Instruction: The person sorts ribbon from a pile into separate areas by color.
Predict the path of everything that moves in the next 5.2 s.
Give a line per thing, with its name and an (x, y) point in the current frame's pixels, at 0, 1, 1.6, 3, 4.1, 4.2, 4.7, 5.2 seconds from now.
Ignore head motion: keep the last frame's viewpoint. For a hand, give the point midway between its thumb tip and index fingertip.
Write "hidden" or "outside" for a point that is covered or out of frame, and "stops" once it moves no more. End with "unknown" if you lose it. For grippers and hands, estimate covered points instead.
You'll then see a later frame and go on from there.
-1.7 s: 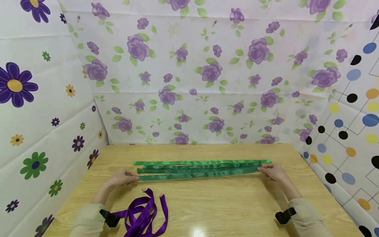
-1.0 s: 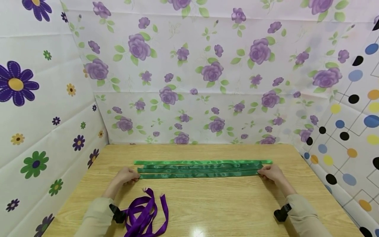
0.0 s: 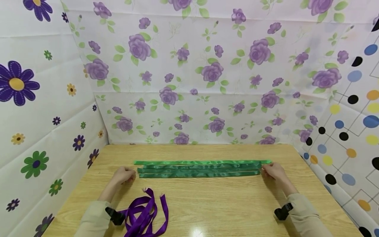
purple satin ribbon: (162, 229) (162, 229) (162, 229) (162, 229) (169, 234) (170, 235) (157, 228) (178, 201)
left hand: (135, 173) (136, 170) (142, 173) (158, 194) unknown
right hand: (258, 167) (253, 158) (245, 161) (226, 175) (203, 196) (199, 198) (192, 212) (214, 185)

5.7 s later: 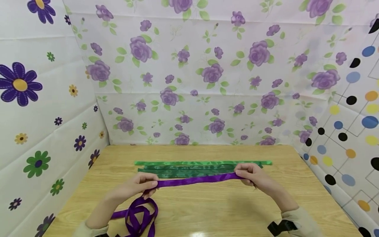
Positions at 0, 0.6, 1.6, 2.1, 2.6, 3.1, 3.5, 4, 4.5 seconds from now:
purple satin ribbon: (193, 180) (197, 179) (201, 185) stops
left hand: (155, 185) (147, 182) (150, 187) (150, 188) (145, 188) (145, 185) (144, 186) (146, 185) (150, 185)
right hand: (234, 172) (242, 173) (248, 181) (249, 184) (256, 183) (253, 178) (247, 173) (240, 169) (235, 169)

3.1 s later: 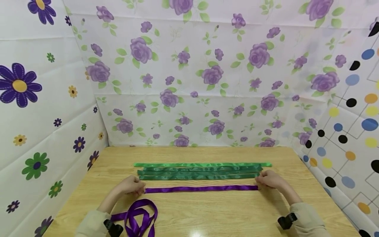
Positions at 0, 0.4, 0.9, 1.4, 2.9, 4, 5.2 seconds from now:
purple satin ribbon: (144, 202) (144, 202) (144, 202) (144, 202) (144, 202) (149, 211) (186, 195)
left hand: (144, 187) (143, 188) (145, 187) (149, 186) (150, 194) (145, 208) (189, 193)
right hand: (253, 179) (247, 175) (240, 170) (235, 170) (222, 186) (213, 200) (193, 195)

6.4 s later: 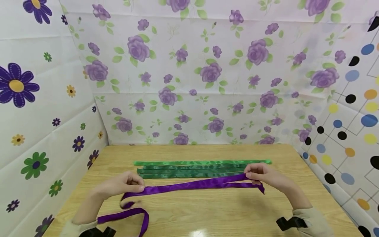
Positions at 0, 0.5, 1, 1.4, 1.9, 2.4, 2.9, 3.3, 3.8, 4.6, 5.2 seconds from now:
purple satin ribbon: (192, 185) (193, 188) (195, 195) (196, 191) stops
left hand: (141, 189) (129, 193) (128, 194) (125, 194) (123, 193) (118, 191) (120, 185) (123, 180) (126, 180) (131, 184) (138, 188)
right hand: (243, 174) (251, 178) (257, 186) (260, 186) (264, 185) (270, 179) (265, 173) (262, 169) (254, 168) (248, 169) (238, 173)

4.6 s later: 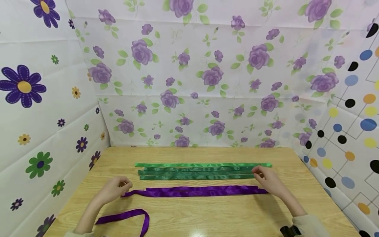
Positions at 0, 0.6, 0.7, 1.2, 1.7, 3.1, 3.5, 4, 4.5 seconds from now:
purple satin ribbon: (143, 211) (143, 211) (143, 211) (143, 211) (143, 211) (144, 214) (155, 201) (180, 201) (184, 203)
left hand: (132, 185) (139, 189) (139, 190) (138, 191) (136, 191) (141, 211) (154, 200) (174, 203) (171, 201)
right hand: (249, 172) (239, 175) (238, 176) (233, 178) (226, 179) (205, 199) (199, 201) (184, 197) (197, 200)

